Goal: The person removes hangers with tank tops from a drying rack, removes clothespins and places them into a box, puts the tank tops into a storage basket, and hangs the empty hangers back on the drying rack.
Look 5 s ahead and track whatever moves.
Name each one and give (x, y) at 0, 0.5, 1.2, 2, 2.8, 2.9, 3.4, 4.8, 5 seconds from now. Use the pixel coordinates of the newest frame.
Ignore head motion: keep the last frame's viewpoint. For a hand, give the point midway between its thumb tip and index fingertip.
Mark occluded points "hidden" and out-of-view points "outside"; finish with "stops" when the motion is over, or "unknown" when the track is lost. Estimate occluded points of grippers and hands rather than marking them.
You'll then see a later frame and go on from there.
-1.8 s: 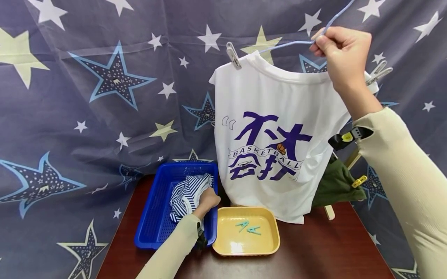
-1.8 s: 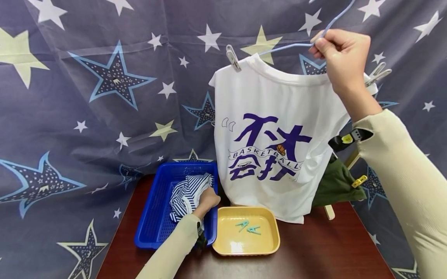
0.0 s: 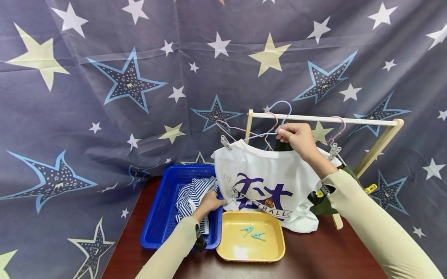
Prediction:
light blue wire hanger: (277, 132) (272, 139) (267, 144) (267, 144) (267, 143) (266, 143) (266, 144) stops
gray clothespin: (226, 143) (223, 150) (220, 157) (219, 160) (217, 157) (216, 157) (214, 158) (242, 176) (245, 181)
gray clothespin: (335, 151) (329, 156) (323, 158) (321, 158) (320, 156) stops
left hand: (217, 201) (203, 168) (213, 152) (213, 152) (211, 149) (211, 149) (208, 149) (241, 177) (244, 182)
right hand: (272, 131) (267, 139) (262, 143) (260, 143) (260, 142) (260, 142) (259, 144) stops

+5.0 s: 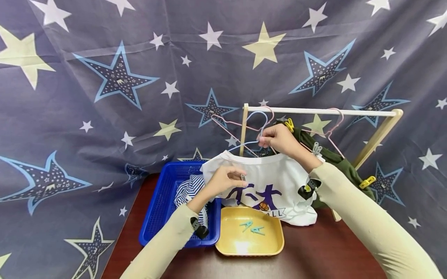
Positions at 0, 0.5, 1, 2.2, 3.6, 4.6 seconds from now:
light blue wire hanger: (258, 139) (257, 141) (256, 141) (256, 143) (257, 146) (256, 150)
gray clothespin: (242, 177) (251, 193) (252, 210) (243, 231) (241, 233) hidden
gray clothespin: (316, 149) (315, 149) (315, 149) (315, 151) hidden (312, 191)
left hand: (241, 178) (245, 192) (247, 207) (238, 224) (233, 226) unknown
right hand: (253, 141) (252, 142) (251, 142) (250, 143) (250, 151) (251, 152)

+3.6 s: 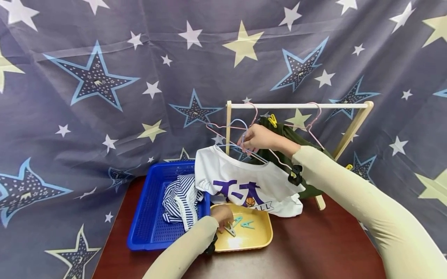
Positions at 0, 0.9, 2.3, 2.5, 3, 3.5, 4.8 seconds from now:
light blue wire hanger: (241, 143) (241, 146) (234, 149) (235, 149) (233, 152) (233, 155) (231, 159)
white basketball tank top: (244, 182) (245, 183) (241, 188) (246, 190) (235, 183) (235, 185) (248, 188)
gray clothespin: hidden (295, 183) (274, 204) (268, 206) (268, 206) (261, 210) (256, 208)
right hand: (235, 148) (236, 149) (228, 153) (228, 153) (227, 156) (226, 158) (225, 160)

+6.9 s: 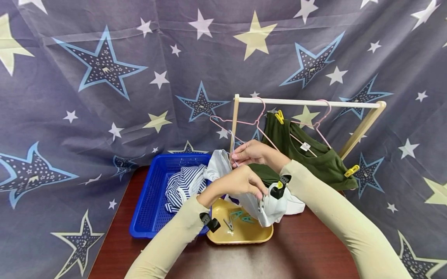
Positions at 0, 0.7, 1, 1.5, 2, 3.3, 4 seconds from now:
light blue wire hanger: (234, 155) (235, 153) (235, 153) (236, 152) (241, 147) (260, 116) (274, 108)
white basketball tank top: (253, 203) (251, 200) (250, 198) (256, 195) (253, 183) (255, 166) (262, 163)
gray clothespin: (261, 203) (262, 197) (259, 192) (246, 190) (240, 192) (237, 215) (237, 225)
left hand: (259, 195) (258, 188) (255, 183) (242, 182) (235, 188) (231, 209) (233, 217)
right hand: (226, 157) (227, 158) (228, 158) (230, 156) (235, 150) (255, 117) (266, 108)

